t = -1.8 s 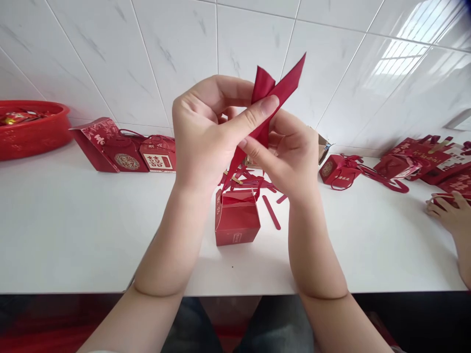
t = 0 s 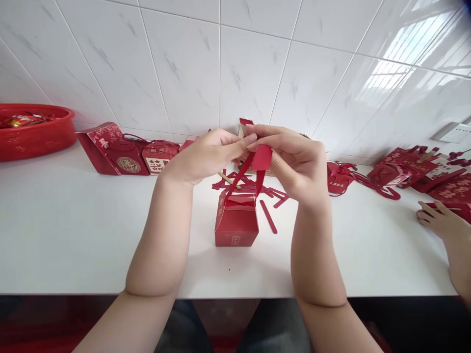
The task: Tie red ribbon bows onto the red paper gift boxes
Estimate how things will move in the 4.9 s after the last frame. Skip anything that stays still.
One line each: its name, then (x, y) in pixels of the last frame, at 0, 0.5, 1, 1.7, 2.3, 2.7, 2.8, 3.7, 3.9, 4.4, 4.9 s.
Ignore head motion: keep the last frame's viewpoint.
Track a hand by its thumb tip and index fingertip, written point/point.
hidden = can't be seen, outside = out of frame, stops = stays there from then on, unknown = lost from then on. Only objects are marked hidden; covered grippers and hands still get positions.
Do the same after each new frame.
red paper gift box with petal flaps: (236, 220) (236, 220) (242, 223) (242, 224) (245, 222) stops
red satin ribbon: (255, 162) (252, 158) (241, 212) (243, 210) (246, 211) (245, 211) (245, 211) (252, 204) (254, 201) stops
left hand: (261, 137)/(241, 153) (249, 138)/(251, 153) (178, 207)/(167, 220) (234, 212)/(227, 206) (237, 210)/(227, 213) (236, 210)/(228, 214) (236, 209)/(227, 213) (256, 210)/(254, 201) (249, 199)/(254, 195) (254, 197)/(253, 193) (250, 189)/(257, 190)
right hand: (262, 152)/(251, 155) (274, 162)/(261, 168) (304, 217)/(313, 233) (255, 211)/(259, 209) (255, 208)/(264, 212) (259, 211)/(272, 221) (262, 217)/(274, 218) (265, 201)/(273, 209) (264, 203)/(271, 209) (274, 198)/(276, 208) (263, 198)/(261, 200)

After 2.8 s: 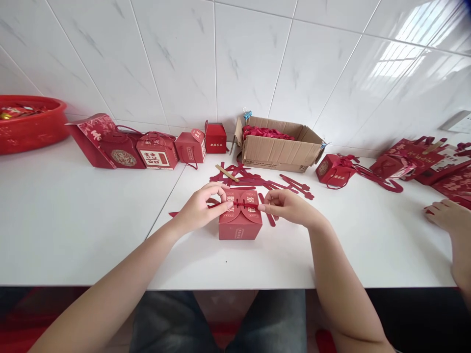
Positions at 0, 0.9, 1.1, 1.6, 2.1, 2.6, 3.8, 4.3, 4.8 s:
red satin ribbon: (241, 204) (248, 197) (250, 194) (254, 188) (252, 191) (250, 201) (248, 204) (249, 204) (246, 201)
left hand: (232, 203)/(222, 207) (251, 203)/(250, 193) (244, 192)/(250, 188) (250, 190)/(249, 186) (245, 181)/(252, 182) (243, 183)/(254, 187) (232, 201)/(216, 207) (254, 183)/(251, 182) (241, 189)/(236, 194)
right hand: (258, 210)/(270, 211) (261, 194)/(270, 202) (261, 196)/(268, 202) (270, 191)/(272, 201) (259, 190)/(257, 193) (249, 204)/(257, 208) (250, 200)/(246, 203) (242, 201)/(245, 212) (241, 196)/(249, 188)

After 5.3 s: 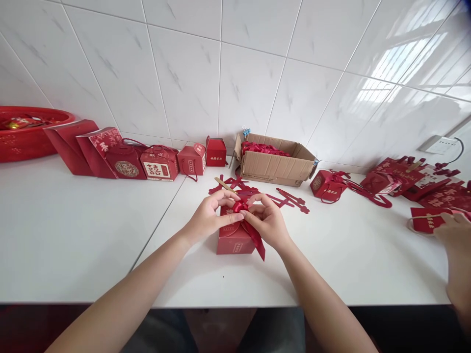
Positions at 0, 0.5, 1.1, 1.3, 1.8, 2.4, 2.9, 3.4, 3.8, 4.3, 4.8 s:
red satin ribbon: (241, 211) (242, 214) (241, 213) (241, 214) (244, 211) (240, 214) (240, 214) (241, 216) (238, 219) (237, 219) (235, 224)
left hand: (244, 216)/(239, 201) (241, 214)/(239, 210) (236, 211)/(238, 207) (235, 210)/(238, 207) (240, 205)/(239, 204) (236, 212)/(239, 213) (236, 211)/(238, 213) (235, 213)/(239, 214) (233, 212)/(234, 214) (232, 213)/(231, 216) (230, 210)/(239, 210)
right hand: (242, 210)/(249, 207) (243, 213)/(241, 214) (243, 214)/(238, 212) (244, 214)/(239, 215) (245, 206)/(240, 214) (242, 215)/(237, 218) (253, 216)/(245, 212) (248, 210)/(237, 203) (258, 217)/(237, 214) (261, 218)/(240, 215) (255, 225)/(234, 225)

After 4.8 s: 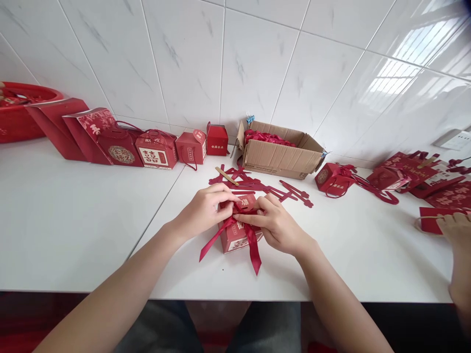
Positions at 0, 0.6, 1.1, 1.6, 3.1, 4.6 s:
left hand: (231, 203)/(240, 203) (239, 205)/(238, 209) (239, 204)/(240, 210) (234, 202)/(236, 208) (236, 205)/(234, 215) (230, 209)/(234, 210)
right hand: (257, 220)/(234, 219) (254, 215)/(244, 201) (260, 213)/(240, 210) (262, 217)/(239, 215) (259, 224)/(240, 222) (257, 217)/(248, 212)

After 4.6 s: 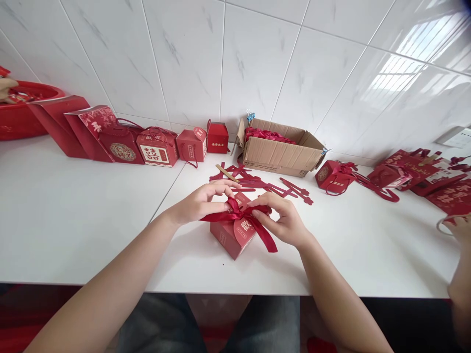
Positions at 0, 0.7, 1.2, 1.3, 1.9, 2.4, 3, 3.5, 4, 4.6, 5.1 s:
left hand: (230, 206)/(233, 206) (229, 206)/(231, 205) (228, 209)/(221, 216) (230, 208)/(222, 215) (235, 204)/(221, 215) (232, 211)/(230, 211) (237, 201)/(230, 207) (242, 207)/(240, 203) (239, 220)/(232, 209) (241, 224)/(238, 214) (242, 226)/(239, 216)
right hand: (256, 213)/(248, 208) (257, 213)/(247, 208) (256, 215)/(246, 211) (256, 215)/(246, 211) (257, 212)/(246, 208) (258, 214)/(249, 205) (246, 231)/(237, 224) (250, 224)/(240, 211) (253, 214)/(241, 214) (257, 216)/(244, 217) (258, 218)/(241, 222)

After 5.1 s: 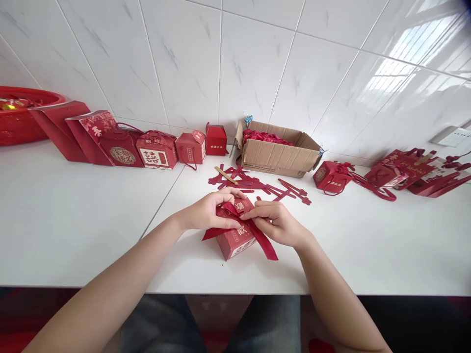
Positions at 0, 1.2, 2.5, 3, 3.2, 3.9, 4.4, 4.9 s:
left hand: (240, 227)/(238, 217) (246, 213)/(225, 217) (238, 214)/(238, 214) (239, 214)/(239, 217) (240, 214)/(240, 217) (229, 202)/(229, 204) stops
right hand: (257, 218)/(240, 222) (250, 215)/(248, 232) (255, 207)/(252, 201) (258, 207)/(263, 209) (258, 209)/(266, 210) (260, 200)/(254, 201) (245, 214)/(244, 211) (246, 214)/(245, 217)

